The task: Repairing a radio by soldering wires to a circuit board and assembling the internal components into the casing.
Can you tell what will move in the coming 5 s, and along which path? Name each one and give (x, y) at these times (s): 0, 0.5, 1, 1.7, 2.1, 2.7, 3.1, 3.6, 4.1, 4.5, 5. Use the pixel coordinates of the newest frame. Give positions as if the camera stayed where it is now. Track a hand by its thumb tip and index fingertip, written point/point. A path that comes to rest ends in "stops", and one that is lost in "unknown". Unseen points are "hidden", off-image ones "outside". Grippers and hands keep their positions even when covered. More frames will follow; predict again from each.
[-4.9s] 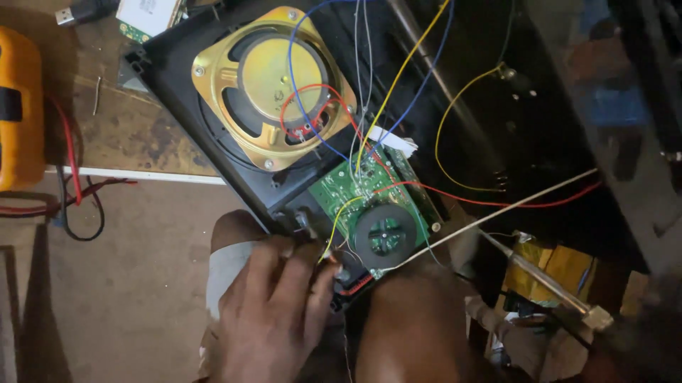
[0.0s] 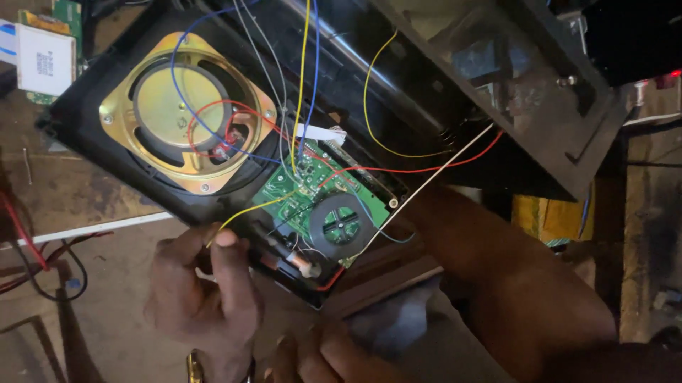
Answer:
short yellow wire: (252, 209) (257, 233) (256, 257) (261, 242) (325, 193) (327, 206) (272, 205) (265, 225) (259, 241) (255, 251) (257, 232)
thin black wire: (279, 226) (279, 226) (279, 226) (275, 227) (272, 229) (274, 228) hidden hidden hidden hidden (313, 204)
left hand: (221, 235)/(216, 233) (184, 251)/(189, 256) (178, 278)/(198, 277) (190, 282)/(223, 270) (258, 247)/(254, 231) (259, 241)/(262, 236) (251, 260)/(257, 249) (258, 292)/(263, 269) (274, 284)/(271, 227) (274, 266)/(271, 241) (265, 254)/(254, 240)

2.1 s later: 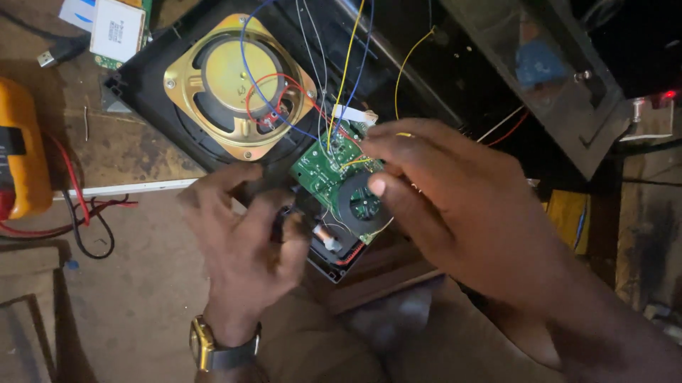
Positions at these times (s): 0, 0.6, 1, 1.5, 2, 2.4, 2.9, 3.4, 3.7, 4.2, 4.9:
short yellow wire: (368, 161) (371, 169) (325, 165) (312, 186) (301, 204) (294, 216) (289, 206) (296, 205) (294, 213) stops
thin black wire: (304, 202) (307, 201) hidden hidden hidden hidden (346, 179) (337, 184) (326, 201) (331, 222) (320, 209)
left hand: (292, 216)/(288, 203) (295, 209)/(296, 206) (289, 223)/(296, 213) (297, 249)/(299, 232) (309, 245)/(304, 199) (302, 237)/(300, 214) (295, 225)/(284, 213) (297, 229)/(285, 213) (306, 229)/(295, 216) (309, 232)/(298, 216) (316, 229)/(306, 217)
right hand: (378, 185)/(364, 150) (381, 182)/(371, 153) (317, 236)/(301, 172) (279, 266)/(267, 189) (270, 303)/(258, 233) (301, 311)/(290, 264) (369, 302)/(347, 279) (348, 329)/(326, 293) (328, 323)/(309, 298) (358, 311)/(351, 288) (415, 156)/(405, 114)

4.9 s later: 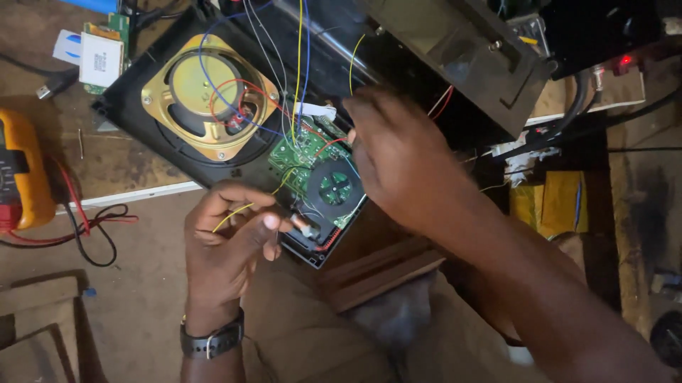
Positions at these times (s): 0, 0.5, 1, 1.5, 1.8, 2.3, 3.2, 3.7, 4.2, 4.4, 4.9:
left hand: (277, 214)/(269, 205) (278, 218)/(271, 205) (277, 218)/(271, 204) (277, 217)/(271, 205) (277, 215)/(271, 202) (274, 214)/(265, 203) (263, 221)/(255, 203) (268, 220)/(258, 204) stops
right hand: (358, 138)/(345, 101) (366, 166)/(353, 132) (372, 157)/(358, 140) (360, 152)/(353, 132) (354, 185)/(339, 145) (288, 297)/(286, 295) (344, 241)/(354, 232) (356, 235)/(365, 236) (420, 217)/(406, 184) (431, 212)/(408, 186) (406, 189)/(394, 150)

